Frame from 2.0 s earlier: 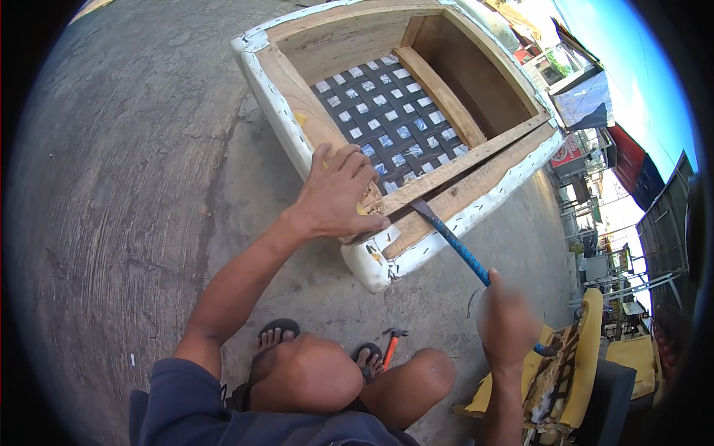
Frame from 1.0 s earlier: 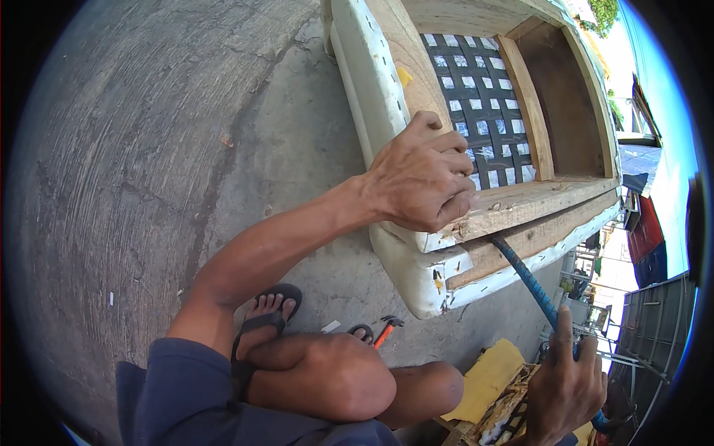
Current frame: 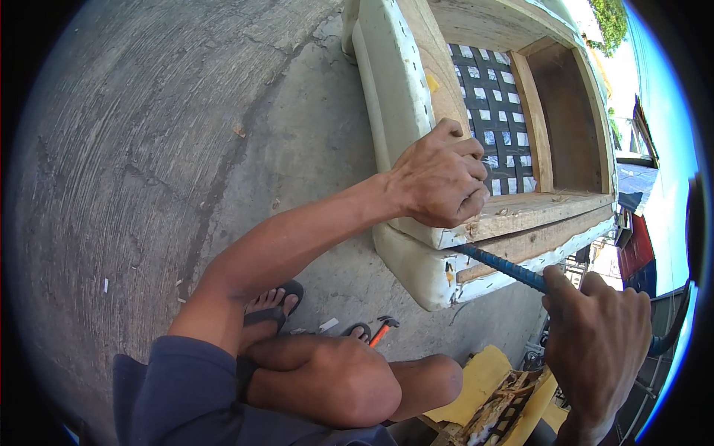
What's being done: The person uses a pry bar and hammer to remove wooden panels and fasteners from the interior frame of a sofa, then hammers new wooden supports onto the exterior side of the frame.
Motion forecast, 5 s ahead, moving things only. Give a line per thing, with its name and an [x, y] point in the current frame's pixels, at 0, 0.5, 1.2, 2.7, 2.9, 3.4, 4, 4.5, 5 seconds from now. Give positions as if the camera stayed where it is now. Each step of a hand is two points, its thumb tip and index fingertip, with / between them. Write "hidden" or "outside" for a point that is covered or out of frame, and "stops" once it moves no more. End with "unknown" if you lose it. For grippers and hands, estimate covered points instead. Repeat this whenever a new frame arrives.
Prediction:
blue pry bar: [552, 287] [516, 322] [568, 285] [508, 360] [492, 341] [633, 263] [641, 218] [633, 248] [636, 234]
white sofa body with wooden frame: [491, 117] [491, 121] [487, 116] [521, 120] [531, 139] [538, 142] [538, 146] [535, 132] [519, 130]
left hand: [484, 194]/[472, 191] [484, 195]/[471, 191] [485, 193]/[468, 191] [473, 193]/[471, 189] [468, 188]/[462, 187] [498, 227]/[486, 190] [487, 232]/[473, 201] [492, 233]/[470, 205] [480, 242]/[468, 212]
right hand: [558, 290]/[563, 280] [533, 343]/[533, 316] [577, 289]/[579, 286] [488, 371]/[490, 368] [475, 358]/[470, 352] [634, 270]/[635, 259] [651, 225]/[647, 219] [636, 251]/[635, 244] [641, 237]/[636, 234]

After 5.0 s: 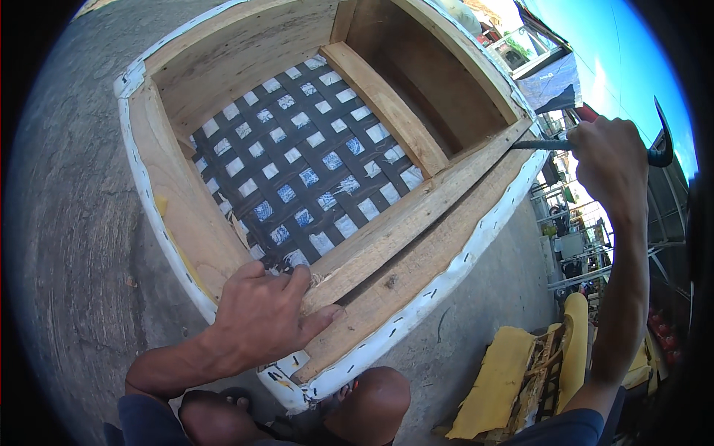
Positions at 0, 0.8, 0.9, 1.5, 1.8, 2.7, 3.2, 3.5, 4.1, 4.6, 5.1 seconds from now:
blue pry bar: [582, 145] [592, 175] [590, 146] [583, 198] [592, 166] [575, 132] [569, 137] [573, 156] [576, 170] [609, 126] [554, 130]
white sofa body with wooden frame: [312, 151] [317, 140] [308, 142] [304, 152] [293, 140] [325, 124] [375, 83] [374, 89] [382, 86] [362, 87] [433, 66]
left hand: [329, 315]/[297, 290] [335, 311]/[293, 285] [334, 310]/[291, 287] [343, 320]/[302, 288] [340, 320]/[300, 288] [315, 326]/[289, 292] [382, 296]/[355, 256] [437, 204]/[406, 190] [433, 206]/[403, 194] [439, 214]/[406, 206] [464, 97]/[426, 84]
right hand: [592, 144]/[583, 145] [596, 181]/[595, 169] [594, 151]/[591, 142] [589, 204]/[590, 186] [587, 169]/[587, 161] [580, 135]/[572, 128] [586, 144]/[571, 145] [588, 164]/[572, 152] [595, 189]/[577, 165] [632, 131]/[619, 121] [565, 131]/[559, 129]

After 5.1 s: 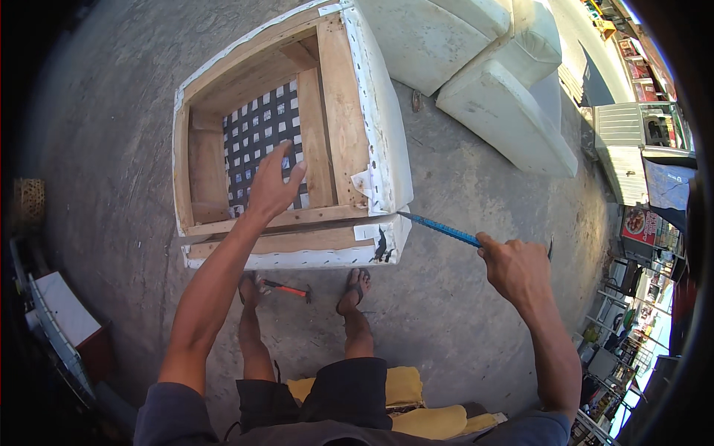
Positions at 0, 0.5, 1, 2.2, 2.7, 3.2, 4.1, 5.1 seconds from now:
blue pry bar: [469, 239] [451, 240] [475, 224] [455, 226] [461, 227] [437, 212] [447, 217] [420, 178]
white sofa body with wooden frame: [292, 128] [313, 127] [310, 124] [318, 129] [293, 139] stops
white upholstered armrest panel: [301, 248] [301, 248] [301, 248] [301, 248] [301, 248] [295, 248] [291, 236] [288, 234]
left hand: [301, 164]/[287, 143] [377, 112]/[328, 92] [373, 98]/[326, 81] [377, 96]/[325, 80] [381, 101]/[330, 85] [418, 230]/[405, 203] [393, 222]/[384, 218] [388, 223]/[381, 219]
right hand: [487, 252]/[487, 242] [465, 251]/[461, 236] [490, 229]/[490, 229] [465, 232]/[466, 228] [479, 232]/[482, 227] [454, 215]/[457, 214] [479, 163]/[474, 160] [430, 107]/[426, 114]

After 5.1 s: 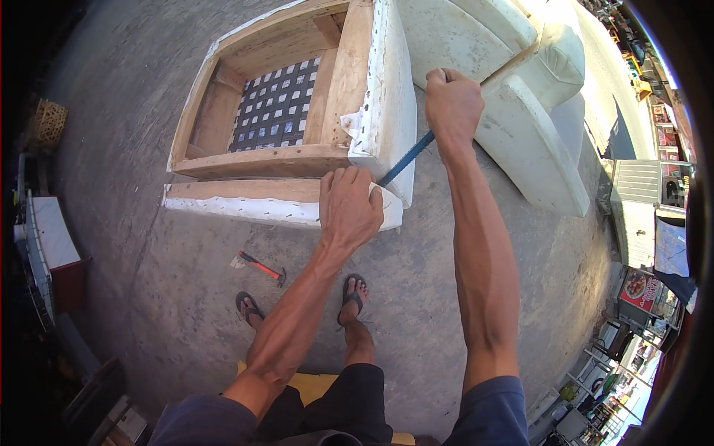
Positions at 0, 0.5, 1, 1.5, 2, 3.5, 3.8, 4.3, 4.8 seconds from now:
blue pry bar: [419, 147] [432, 166] [450, 209] [431, 188] [420, 197] [405, 149] [429, 172] [427, 265] [256, 335]
white upholstered armrest panel: [279, 204] [287, 220] [302, 219] [306, 218] [304, 228] [284, 231] [299, 216] [283, 220] [246, 214]
left hand: [375, 192]/[368, 185] [379, 235]/[373, 226] [369, 232]/[363, 224] [377, 247]/[373, 237] [361, 258]/[357, 247] [364, 289]/[363, 275] [398, 265]/[398, 256] [394, 269]/[396, 258] [197, 235]/[200, 218]
right hand: [438, 71]/[435, 83] [468, 84]/[460, 91] [487, 179]/[478, 176] [455, 142]/[457, 143] [442, 158]/[441, 155] [432, 109]/[431, 116] [435, 127]/[437, 125] [445, 236]/[446, 239] [292, 326]/[295, 326]

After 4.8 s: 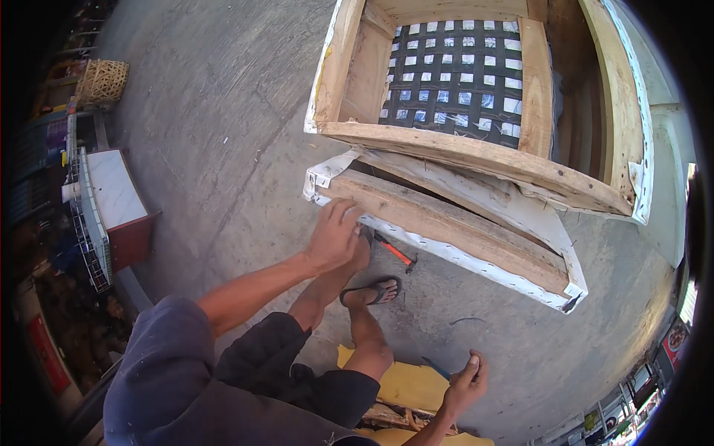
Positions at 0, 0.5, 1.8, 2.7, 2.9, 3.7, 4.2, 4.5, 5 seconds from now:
blue pry bar: [442, 372] [317, 230] [397, 270] [351, 341] [353, 334] [350, 325] stops
orange-handled claw hammer: [396, 252] [396, 252] [396, 252] [396, 252] [396, 252] [396, 252] [396, 252] [453, 331] [422, 323]
white sofa body with wooden frame: [485, 89] [472, 86] [434, 131] [477, 119] stops
white upholstered armrest panel: [446, 223] [405, 207] [405, 207] [420, 271] [429, 300] [449, 325] [472, 303] [473, 284] [476, 275]
left hand: [354, 232]/[361, 211] [324, 99]/[327, 84] [344, 123]/[352, 111] [389, 216]/[387, 205] [370, 288]/[378, 286] [341, 260]/[343, 256] [457, 255]/[463, 244] [443, 223]/[447, 203] [427, 299]/[441, 293]
right hand: [477, 358]/[473, 354] [383, 314]/[376, 285] [383, 318]/[376, 315] [338, 334]/[329, 338] [329, 318]/[325, 321] [389, 348]/[397, 331] [395, 295]/[402, 293] [429, 329]/[432, 339] [401, 321]/[405, 324]

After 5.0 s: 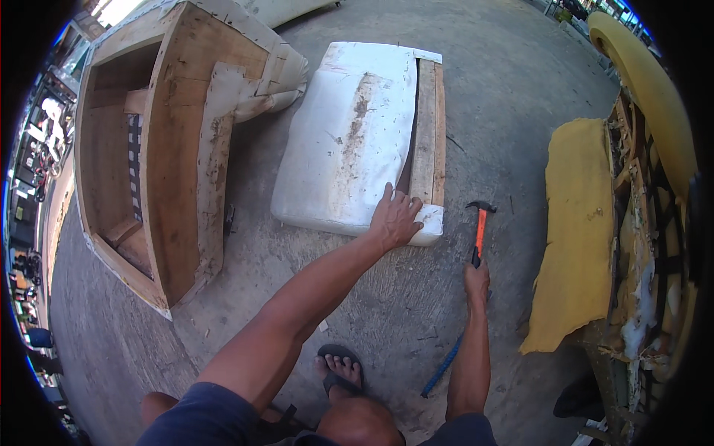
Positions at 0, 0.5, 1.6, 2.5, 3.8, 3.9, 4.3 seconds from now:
orange-handled claw hammer: [480, 234] [470, 286] [306, 340] [355, 309] [286, 318] [296, 317] [81, 283]
white sofa body with wooden frame: [173, 145] [173, 145] [152, 158] [171, 229] [113, 263] [116, 260] [90, 254]
white upholstered armrest panel: [363, 143] [332, 190] [332, 228] stops
left hand: [420, 223]/[413, 201] [347, 288]/[341, 274] [170, 253]/[162, 259] [262, 299]/[237, 288] [45, 319]/[51, 297] [65, 329]/[68, 307] [62, 311]/[69, 290]
right hand: [467, 264]/[475, 258] [465, 314]/[473, 309] [302, 366]/[299, 357] [357, 307]/[358, 304] [307, 312]/[307, 309] [323, 308]/[323, 300] [113, 337]/[120, 305]

